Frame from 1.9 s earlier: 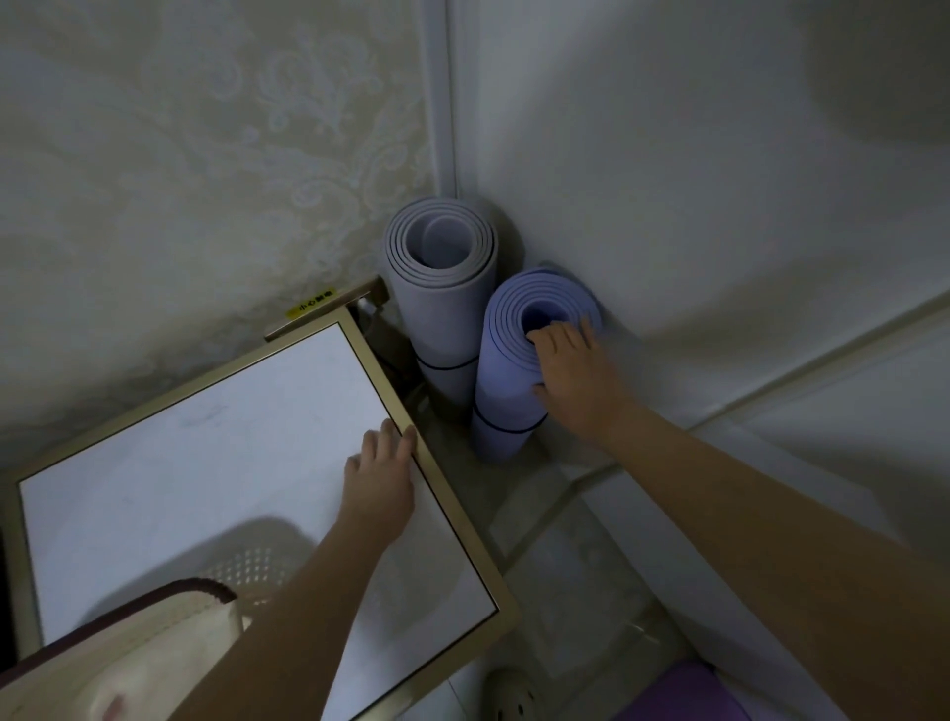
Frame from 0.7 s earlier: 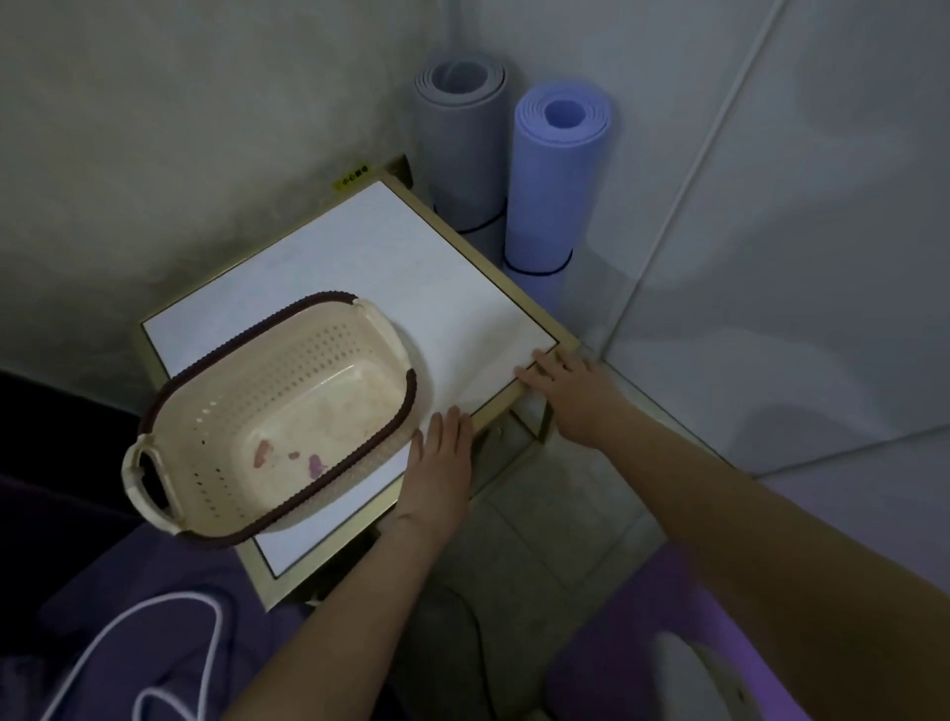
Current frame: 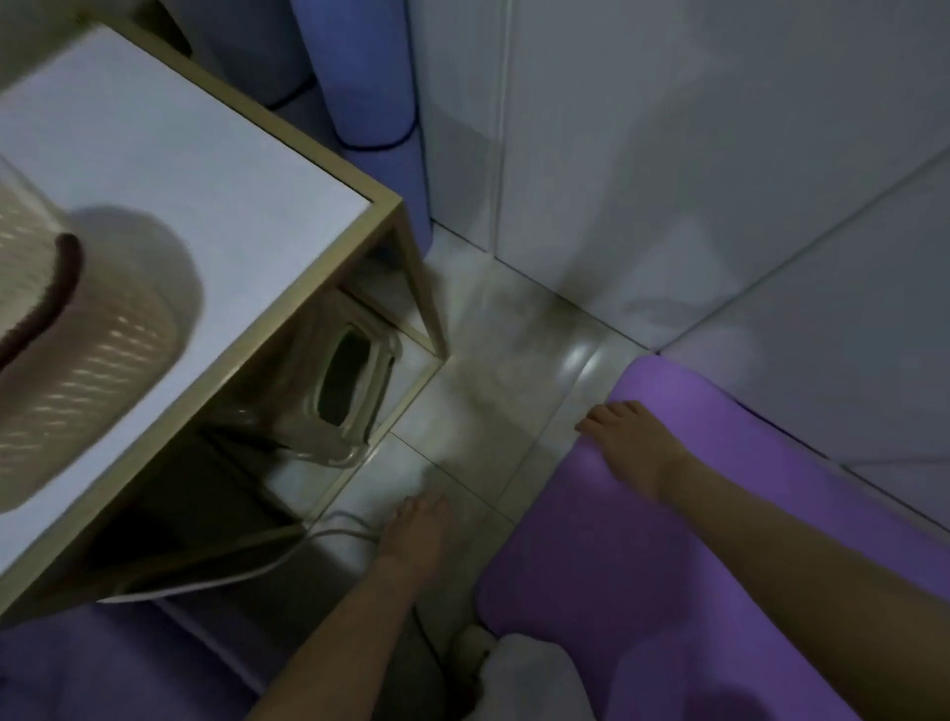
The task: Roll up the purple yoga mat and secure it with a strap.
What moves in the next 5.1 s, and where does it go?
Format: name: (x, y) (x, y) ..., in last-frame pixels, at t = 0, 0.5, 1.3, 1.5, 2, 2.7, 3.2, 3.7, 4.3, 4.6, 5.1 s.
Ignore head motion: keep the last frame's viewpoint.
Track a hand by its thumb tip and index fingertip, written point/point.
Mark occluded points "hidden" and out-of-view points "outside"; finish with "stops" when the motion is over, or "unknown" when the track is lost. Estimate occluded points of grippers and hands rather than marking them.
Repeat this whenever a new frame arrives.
purple yoga mat: (698, 587) (698, 587) (698, 587) (708, 578) (745, 629) outside outside outside outside outside outside
left hand: (436, 526)/(446, 487) (535, 546)/(531, 503) (562, 532)/(532, 505) (567, 538)/(526, 511) (612, 547)/(584, 517) (748, 707)/(720, 651) outside outside outside outside outside
right hand: (608, 446)/(574, 415) (656, 517)/(630, 475) (644, 503)/(623, 469) (630, 505)/(622, 477) (679, 500)/(651, 462) (858, 666)/(840, 597) outside outside outside outside outside

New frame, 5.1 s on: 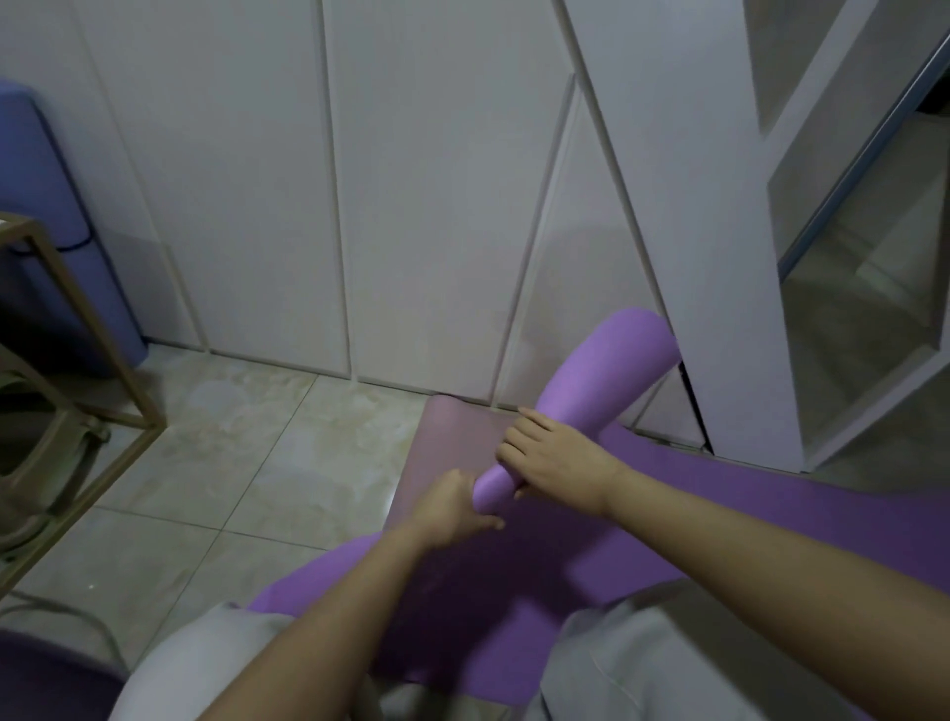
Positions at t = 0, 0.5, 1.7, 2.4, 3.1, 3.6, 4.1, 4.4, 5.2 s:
purple yoga mat: (594, 543) (595, 563) (699, 540) (701, 561) (700, 561) (740, 594) (738, 584) (768, 608) (778, 608)
left hand: (502, 517)/(480, 494) (484, 519)/(477, 488) (535, 643)/(554, 574) (548, 631)/(551, 588) (550, 621)/(546, 573) (583, 659)/(580, 593) (596, 672)/(588, 603) (615, 692)/(619, 614) outside/(627, 637)
right hand: (523, 511)/(522, 466) (514, 505)/(522, 478) (609, 590)/(603, 562) (623, 601)/(591, 564) (603, 614)/(587, 565) (644, 642)/(628, 580) (657, 676)/(642, 623) (685, 665)/(658, 588) outside/(687, 652)

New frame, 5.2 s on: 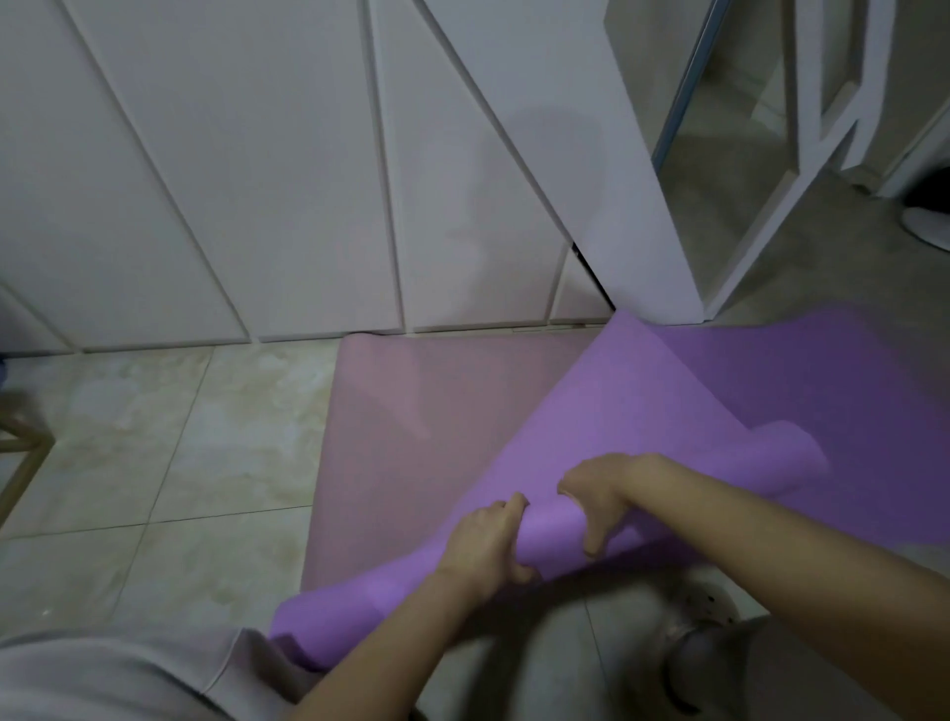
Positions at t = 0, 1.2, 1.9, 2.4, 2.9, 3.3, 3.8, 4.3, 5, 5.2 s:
purple yoga mat: (653, 443) (670, 447) (665, 437) (669, 442) (673, 430) (670, 442) (682, 430) (682, 435) (726, 440) (736, 434)
left hand: (538, 569)/(521, 505) (550, 553)/(534, 484) (570, 622)/(539, 529) (551, 552)/(538, 494) (579, 602)/(545, 514) (562, 549)/(540, 487) (570, 547)/(552, 478) (570, 548)/(558, 484) (612, 604)/(577, 491) (615, 618)/(599, 499)
right hand: (588, 553)/(571, 502) (613, 528)/(562, 456) (606, 554)/(584, 508) (610, 510)/(560, 454) (617, 525)/(606, 493) (625, 529)/(581, 467) (628, 513)/(597, 463) (635, 529)/(597, 467) (680, 512)/(644, 460) (697, 540)/(663, 477)

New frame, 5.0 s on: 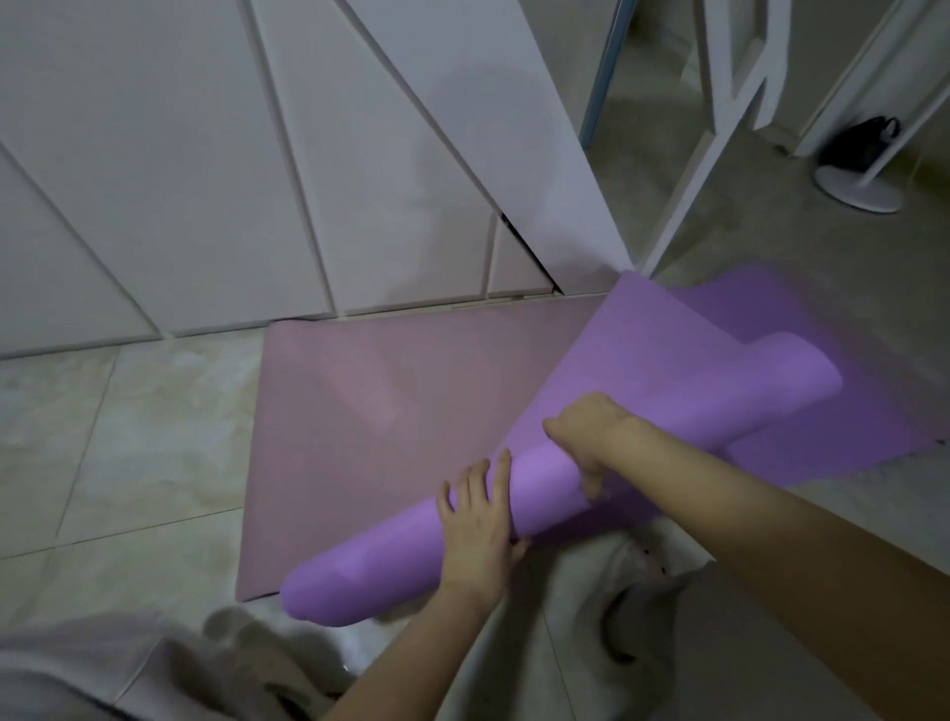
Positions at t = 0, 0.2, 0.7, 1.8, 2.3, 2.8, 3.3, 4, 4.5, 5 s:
purple yoga mat: (638, 404) (647, 398) (690, 415) (691, 430) (690, 440) (702, 438) (687, 448) (704, 435) (686, 449) (681, 428)
left hand: (537, 576)/(501, 468) (540, 589)/(522, 474) (554, 504)/(564, 443) (557, 512)/(575, 448) (572, 533)/(589, 446) (548, 569)/(565, 463) (575, 516)/(602, 457) (535, 495)/(594, 441) (567, 519)/(606, 453) (531, 530)/(572, 435)
right hand: (596, 480)/(564, 431) (611, 505)/(583, 446) (641, 506)/(620, 431) (633, 527)/(626, 448) (648, 528)/(641, 456) (650, 541)/(643, 479) (652, 539)/(654, 466) (655, 532)/(655, 479) (650, 540)/(648, 464) (642, 501)/(639, 432)

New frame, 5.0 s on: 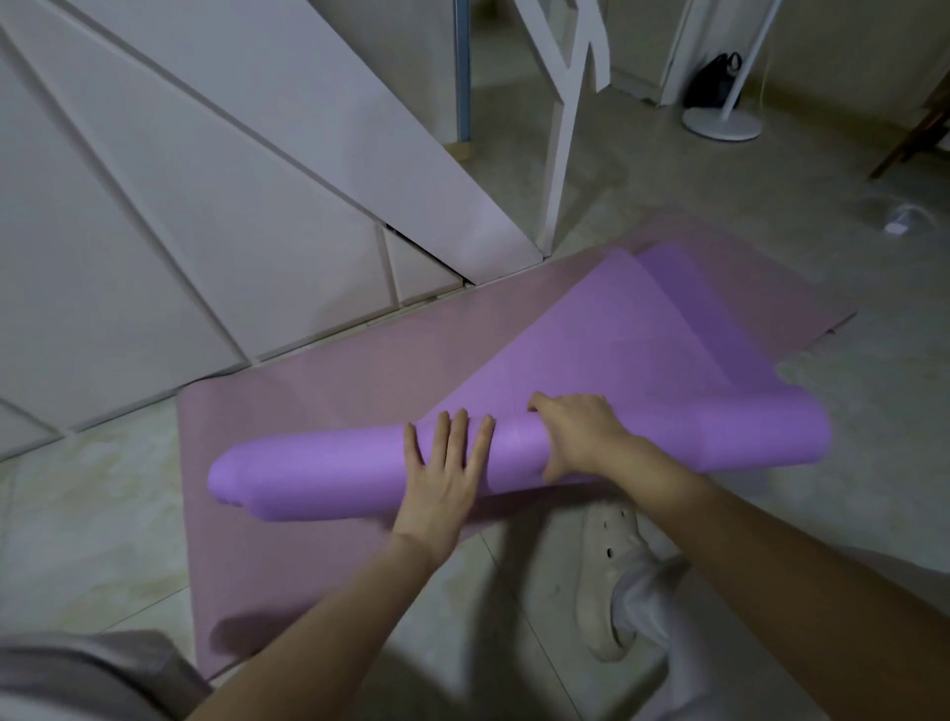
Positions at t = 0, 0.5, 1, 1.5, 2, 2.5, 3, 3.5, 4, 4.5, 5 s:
purple yoga mat: (564, 387) (568, 392) (576, 399) (596, 406) (601, 396) (616, 409) (620, 408) (605, 416) (604, 412) (610, 409) (620, 408)
left hand: (454, 523)/(467, 421) (499, 490)/(500, 418) (500, 506)/(501, 418) (500, 522)/(502, 442) (524, 516)/(519, 430) (520, 565)/(512, 461) (512, 539)/(515, 447) (488, 591)/(478, 476) (499, 527)/(507, 443) (498, 573)/(498, 459) (525, 531)/(530, 439)
right hand: (543, 465)/(531, 401) (558, 489)/(537, 409) (571, 479)/(551, 412) (570, 507)/(550, 439) (589, 475)/(556, 420) (581, 513)/(559, 452) (591, 496)/(557, 432) (551, 503)/(535, 446) (571, 506)/(535, 426) (569, 485)/(548, 427) (602, 506)/(560, 427)

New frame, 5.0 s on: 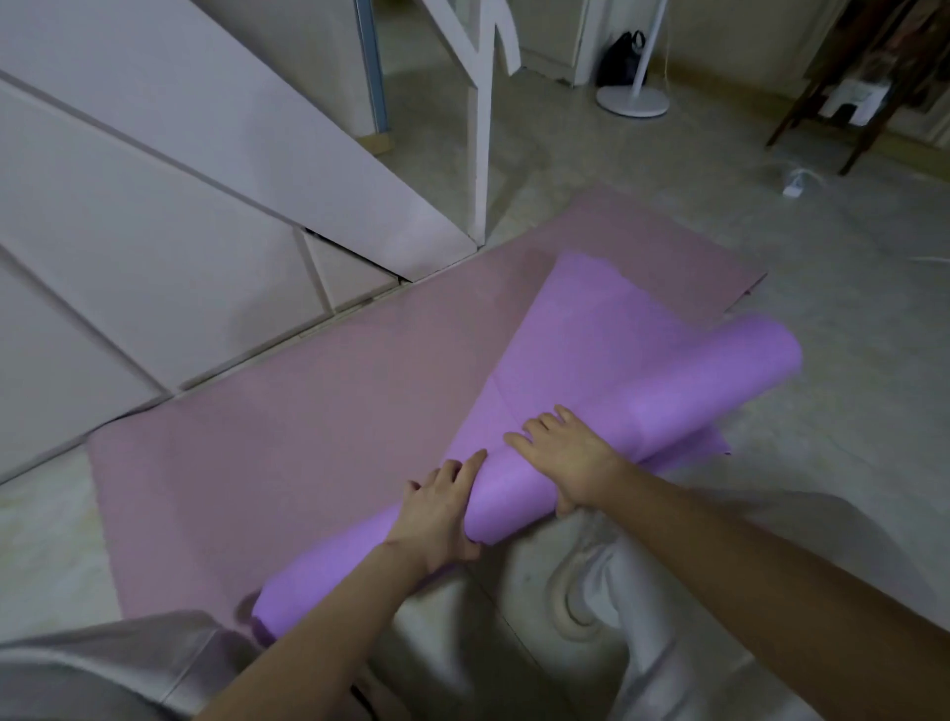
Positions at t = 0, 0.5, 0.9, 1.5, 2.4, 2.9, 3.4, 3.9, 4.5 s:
purple yoga mat: (564, 398) (566, 414) (549, 422) (561, 423) (562, 378) (516, 361) (504, 397) (481, 409) (525, 403)
left hand: (485, 537)/(479, 441) (535, 537)/(510, 469) (474, 467)/(460, 439) (486, 452)/(445, 455) (474, 404)/(462, 396) (416, 397)/(404, 374) (440, 465)/(443, 455) (471, 523)/(459, 460) (456, 564)/(448, 455)
right hand: (558, 498)/(508, 425) (592, 492)/(547, 445) (598, 486)/(569, 462) (594, 489)/(555, 463) (580, 450)/(563, 442) (545, 469)/(517, 433) (557, 484)/(528, 451) (516, 479)/(489, 422) (483, 506)/(474, 451)

